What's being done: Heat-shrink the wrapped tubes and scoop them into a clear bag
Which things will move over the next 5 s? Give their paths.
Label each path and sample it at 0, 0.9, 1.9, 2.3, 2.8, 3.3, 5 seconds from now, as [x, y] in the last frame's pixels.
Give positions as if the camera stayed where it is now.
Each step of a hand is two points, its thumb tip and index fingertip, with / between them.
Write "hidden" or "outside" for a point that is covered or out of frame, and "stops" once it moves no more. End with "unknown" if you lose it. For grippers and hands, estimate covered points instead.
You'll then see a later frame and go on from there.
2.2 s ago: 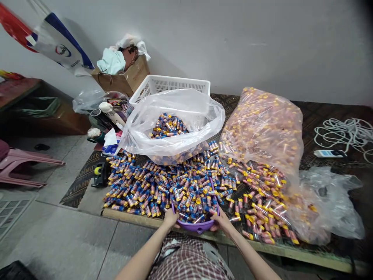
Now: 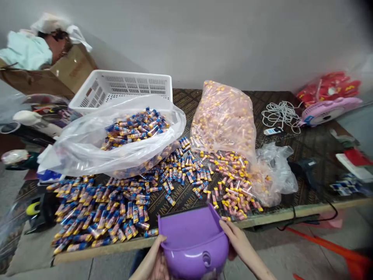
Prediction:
purple plastic dustpan: [194, 243] [180, 219] [180, 219] [180, 219] [180, 219] [181, 213] [163, 116]
clear plastic bag of blue tubes: [119, 140] [119, 140] [119, 140] [119, 140] [119, 140] [119, 140] [117, 131]
heap of blue wrapped tubes: [125, 202] [140, 190] [164, 194] [171, 189] [175, 193] [184, 206] [92, 216]
left hand: [165, 231]/[176, 246] [137, 177]/[130, 179] [146, 182]/[143, 180] [147, 176]/[145, 178] [167, 172]/[165, 166] [184, 192]/[183, 188] [33, 78]/[48, 90]

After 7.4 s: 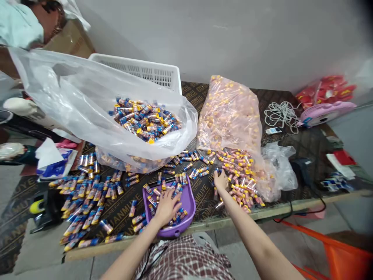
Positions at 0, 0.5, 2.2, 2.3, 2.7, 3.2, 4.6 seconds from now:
purple plastic dustpan: [169, 206] [169, 206] [169, 206] [169, 206] [169, 206] [175, 206] [230, 38]
clear plastic bag of blue tubes: [128, 117] [128, 117] [128, 117] [128, 117] [128, 117] [128, 117] [134, 136]
heap of blue wrapped tubes: [166, 202] [164, 201] [164, 200] [165, 198] [163, 202] [175, 205] hidden
left hand: [179, 202]/[180, 193] [127, 172]/[119, 171] [144, 172]/[139, 173] [145, 172]/[143, 173] [168, 183]/[160, 176] [184, 197]/[181, 183] outside/[15, 72]
right hand: [216, 171]/[222, 170] [184, 158]/[192, 157] unknown

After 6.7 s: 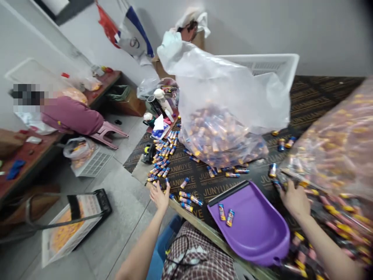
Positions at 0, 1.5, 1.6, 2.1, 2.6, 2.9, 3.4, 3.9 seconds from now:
purple plastic dustpan: [249, 222] [233, 215] [240, 218] [237, 217] [228, 211] [230, 211] [247, 223] [234, 217]
heap of blue wrapped tubes: [164, 159] [164, 159] [164, 159] [167, 163] [213, 188] [214, 194] stops
left hand: [168, 186]/[158, 181] [215, 195]/[213, 180] [213, 199]/[213, 184] [175, 169]/[173, 162] [216, 187]/[215, 177] [240, 219]/[244, 207] [169, 178]/[164, 170] [215, 199]/[213, 185]
right hand: [281, 187]/[286, 180] [252, 226]/[269, 228] [252, 227]/[269, 229] [252, 227]/[269, 228] [247, 221]/[260, 223] [246, 222]/[258, 221] [267, 234]/[279, 230] [255, 231]/[269, 233]

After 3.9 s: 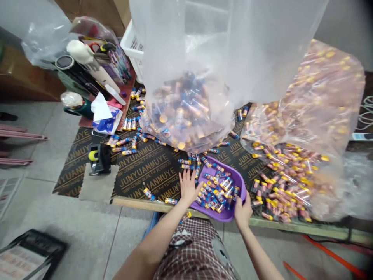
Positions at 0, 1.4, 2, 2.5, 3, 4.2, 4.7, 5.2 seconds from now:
purple plastic dustpan: [217, 189] [221, 184] [215, 167] [215, 167] hidden [214, 188] [253, 153] hidden
heap of blue wrapped tubes: [216, 189] [217, 192] [216, 201] hidden hidden [212, 187] [249, 143] outside
single blue tube with yellow cap: hidden hidden [178, 182] [178, 182] [174, 188] hidden hidden hidden
left hand: [202, 183]/[196, 171] [218, 183]/[213, 173] outside [170, 271]/[160, 278] [170, 269]/[159, 275] [175, 211]/[163, 184] [169, 190]/[174, 181] [135, 162]/[137, 155]
right hand: [239, 196]/[246, 191] [234, 193]/[242, 190] [242, 243]/[235, 224] unknown

